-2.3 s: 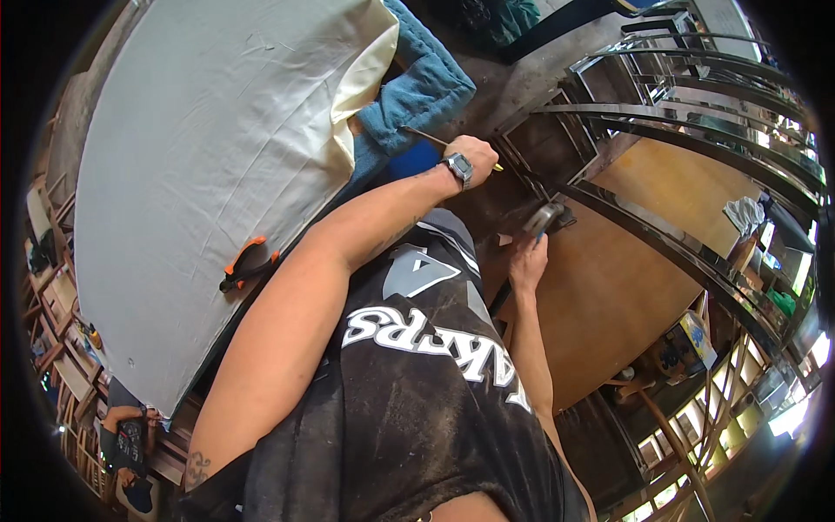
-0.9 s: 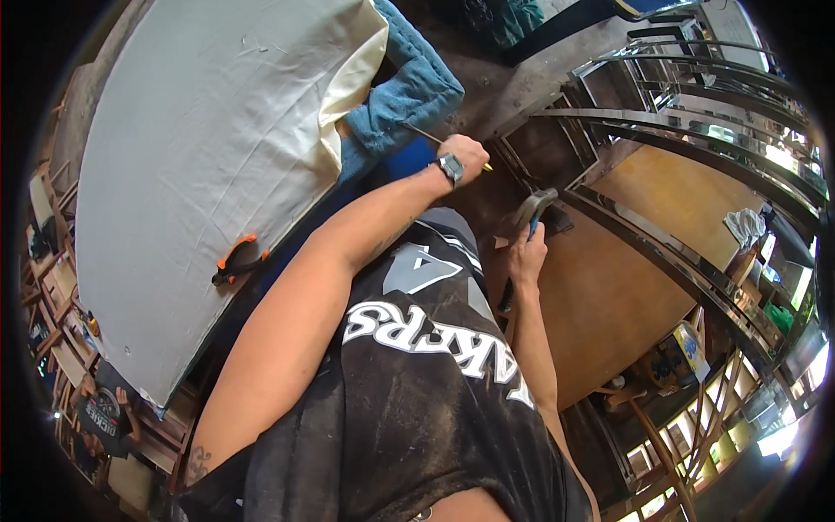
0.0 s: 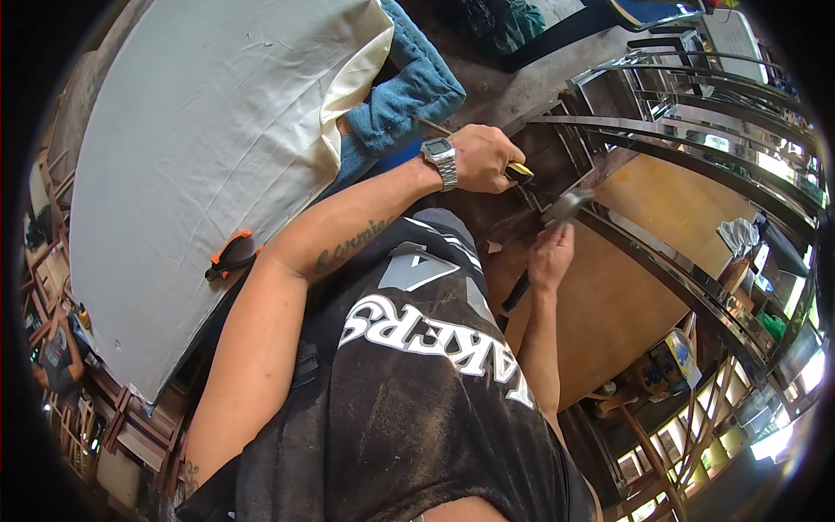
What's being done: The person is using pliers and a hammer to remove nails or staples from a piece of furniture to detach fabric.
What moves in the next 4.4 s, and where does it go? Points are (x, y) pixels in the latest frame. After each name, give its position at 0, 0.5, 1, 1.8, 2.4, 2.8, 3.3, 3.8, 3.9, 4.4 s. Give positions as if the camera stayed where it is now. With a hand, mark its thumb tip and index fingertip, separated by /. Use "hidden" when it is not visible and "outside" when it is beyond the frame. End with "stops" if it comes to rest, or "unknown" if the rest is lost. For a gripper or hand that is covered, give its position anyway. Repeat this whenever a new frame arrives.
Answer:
yellow and black screwdriver: (480, 150) (478, 156) (453, 154) (483, 137) (450, 139) (485, 146) (505, 127) (467, 134) (461, 135) (497, 135)
claw hammer with blue and black handle: (551, 234) (597, 231) (525, 220) (578, 218) (559, 223) (559, 232) (577, 217) (550, 217) (557, 240) (565, 232)
left hand: (513, 177)/(504, 168) (502, 185)/(503, 178) (475, 181)/(473, 176) (517, 165)/(509, 157) (474, 164)/(469, 162) (505, 177)/(506, 171) (541, 151)/(529, 144) (491, 156)/(487, 154) (481, 161)/(477, 159) (524, 166)/(522, 158)
right hand: (560, 219)/(549, 227) (612, 219)/(592, 217) (516, 215)/(520, 222) (581, 204)/(573, 212) (556, 215)/(551, 222) (559, 223)/(552, 231) (583, 203)/(574, 209) (547, 209)/(543, 217) (551, 235)/(547, 243) (564, 225)/(557, 233)

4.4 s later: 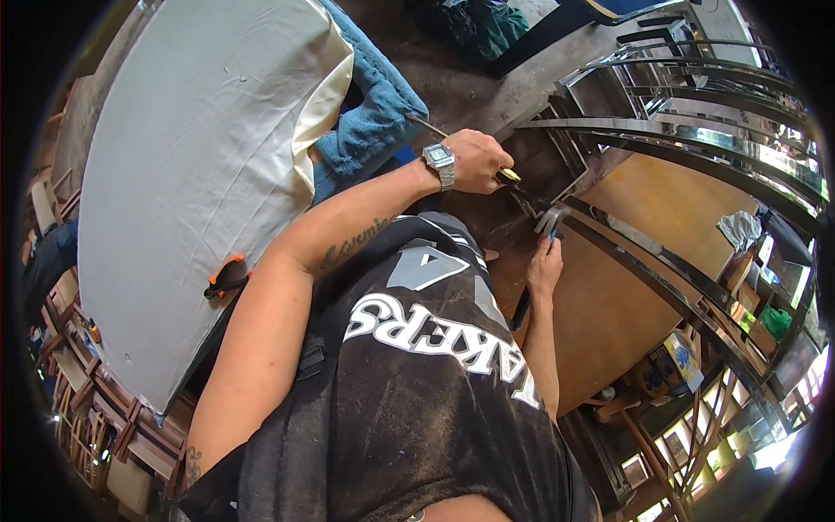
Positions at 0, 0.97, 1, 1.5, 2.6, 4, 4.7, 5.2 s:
yellow and black screwdriver: (467, 149) (463, 155) (463, 154) (436, 154) (436, 150) (482, 125) (476, 109) (464, 84)
claw hammer with blue and black handle: (548, 240) (585, 230) (585, 229) (496, 220) (527, 224) (584, 92) (564, 66) (605, 33)
left hand: (496, 178)/(494, 170) (491, 189)/(493, 180) (490, 189)/(495, 181) (446, 180)/(446, 174) (445, 173)/(446, 169) (523, 132)/(520, 125) (513, 113)/(510, 106) (504, 72)/(493, 71)
right hand: (546, 234)/(541, 241) (583, 216)/(572, 222) (583, 215)/(572, 221) (493, 217)/(496, 223) (525, 218)/(520, 224) (578, 84)/(574, 96) (561, 58)/(556, 71) (577, 32)/(565, 37)

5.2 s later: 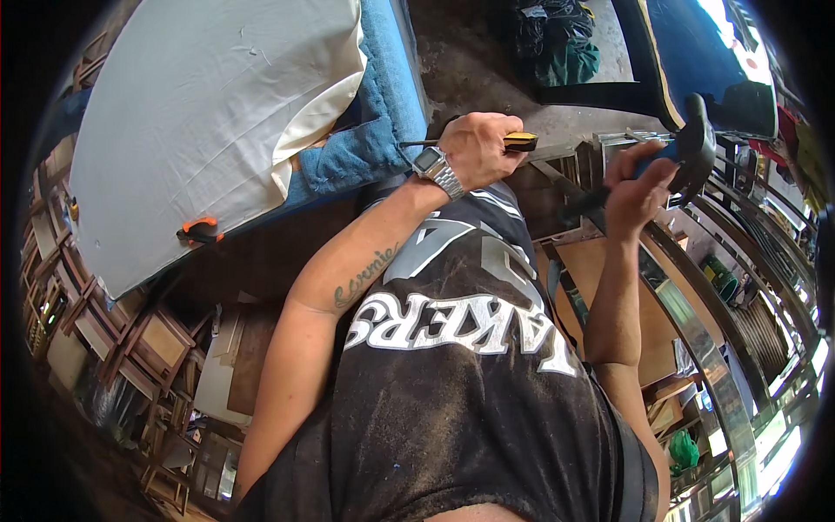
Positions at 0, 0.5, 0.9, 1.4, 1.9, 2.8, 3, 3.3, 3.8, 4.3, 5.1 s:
yellow and black screwdriver: (472, 142) (466, 136) (476, 154) (477, 148) (478, 173) (338, 181) (321, 188) (351, 203) (291, 217) (292, 174) (261, 165)
claw hammer with blue and black handle: (652, 166) (598, 174) (580, 161) (596, 156) (548, 192) (532, 169) (531, 169) (522, 155) (522, 162) (521, 172) (526, 186)
blue upholstery fabric: (378, 137) (378, 137) (378, 137) (378, 137) (378, 137) (380, 139) (378, 141) (368, 153) (368, 157) (381, 146) (375, 152)
left hand: (521, 147)/(510, 141) (508, 143)/(502, 140) (525, 164)/(515, 159) (520, 154)/(514, 148) (519, 187)/(512, 179) (390, 184)/(362, 182) (388, 185)/(359, 180) (398, 202)/(383, 201) (323, 213)/(329, 200) (332, 183)/(329, 176) (289, 157)/(277, 155)
right hand: (623, 150)/(609, 143) (596, 165)/(585, 180) (579, 155)/(570, 169) (575, 150)/(566, 162) (544, 185)/(547, 202) (526, 166)/(533, 178) (524, 167)/(532, 181) (515, 155)/(526, 166) (515, 161)/(528, 171) (512, 172)/(524, 183) (518, 184)/(527, 195)

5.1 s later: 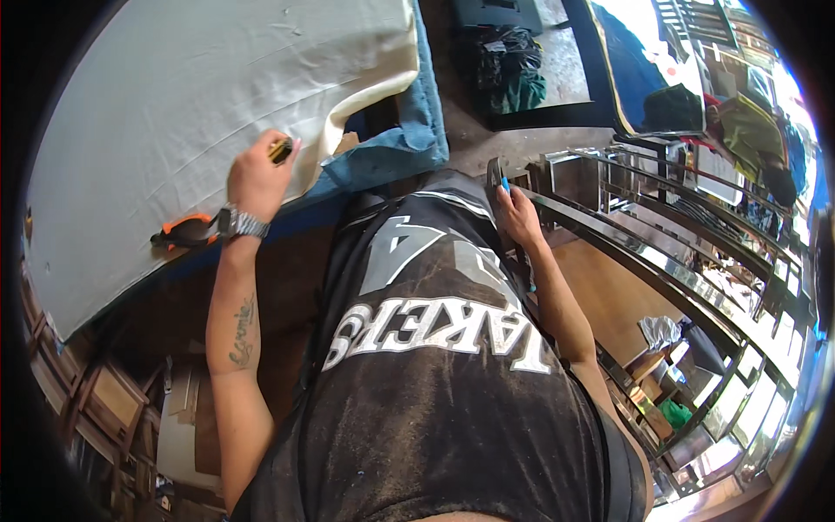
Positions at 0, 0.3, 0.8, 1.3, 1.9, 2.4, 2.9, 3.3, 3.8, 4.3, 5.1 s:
yellow and black screwdriver: (279, 151) (353, 170) (469, 203) (479, 170) (485, 162) (481, 170) (451, 173) (475, 153) (482, 145) (486, 140) (470, 138)
claw hammer with blue and black handle: (505, 192) (524, 163) (538, 156) (542, 153) (544, 145) (611, 175) (568, 170) (560, 154) (565, 143) (575, 139) (563, 136)
blue upholstery fabric: (402, 146) (420, 130) (403, 143) stops
left hand: (315, 143)/(296, 145) (422, 170)/(396, 148) (524, 206)/(497, 200) (526, 179)/(512, 173) (536, 160)/(514, 162) (525, 172)/(510, 173) (480, 176)/(476, 174) (513, 159)/(510, 149) (531, 146)/(517, 140) (536, 138)/(514, 139) (515, 142)/(507, 138)
right hand: (500, 189)/(504, 201) (513, 158)/(517, 169) (529, 152)/(534, 165) (536, 149)/(539, 163) (538, 142)/(540, 154) (573, 167)/(570, 166) (560, 166)/(561, 172) (556, 155)/(555, 159) (559, 143)/(557, 145) (574, 137)/(571, 138) (558, 136)/(551, 150)

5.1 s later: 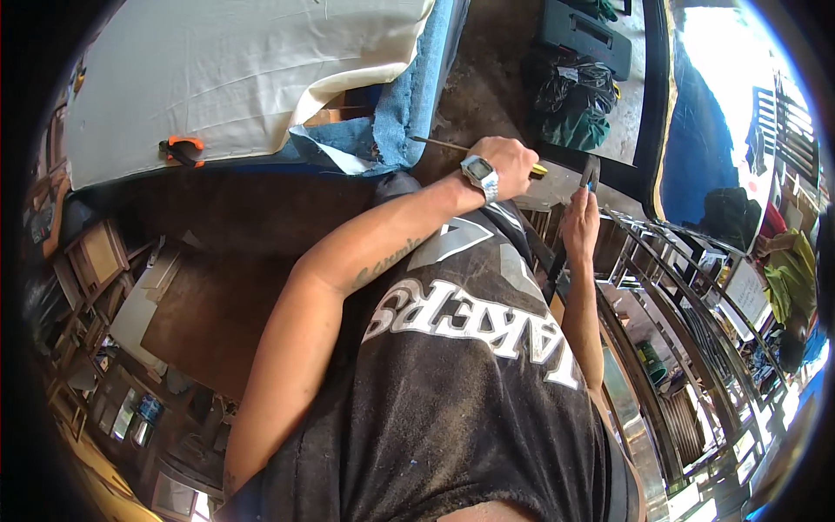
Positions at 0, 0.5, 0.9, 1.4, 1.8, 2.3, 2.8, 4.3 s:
yellow and black screwdriver: (480, 154) (481, 150) (476, 144) (471, 149) (486, 141) (491, 139) (486, 137) (476, 126)
claw hammer with blue and black handle: (588, 192) (573, 177) (625, 187) (582, 206) (578, 187) (584, 174) (559, 169) (554, 171)
left hand: (525, 176)/(520, 168) (537, 174)/(529, 158) (538, 160)/(511, 153) (510, 162)/(506, 160) (538, 164)/(529, 151) (544, 160)/(537, 145) (528, 151)/(522, 143) (508, 141)/(504, 138)
right hand: (582, 189)/(570, 201) (568, 178)/(559, 187) (618, 192)/(595, 188) (578, 201)/(572, 212) (573, 185)/(573, 197) (575, 178)/(572, 184) (562, 169)/(562, 176) (551, 169)/(553, 179)

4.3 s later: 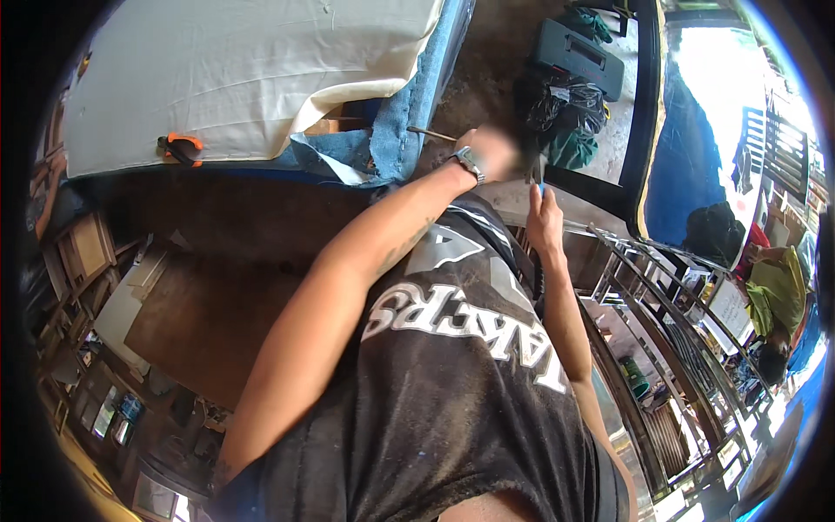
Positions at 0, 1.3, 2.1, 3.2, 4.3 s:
yellow and black screwdriver: (467, 144) (480, 130) (459, 156) (512, 149) (486, 124)
claw hammer with blue and black handle: (540, 189) (551, 170) (579, 202) (579, 165) (588, 133)
left hand: (498, 159)/(494, 156) (515, 144)/(510, 139) (517, 166)/(507, 156) (557, 181)/(554, 167) (550, 134)/(525, 133)
right hand: (538, 187)/(539, 198) (545, 170)/(548, 180) (576, 198)/(571, 210) (568, 163)/(574, 172) (593, 132)/(586, 144)

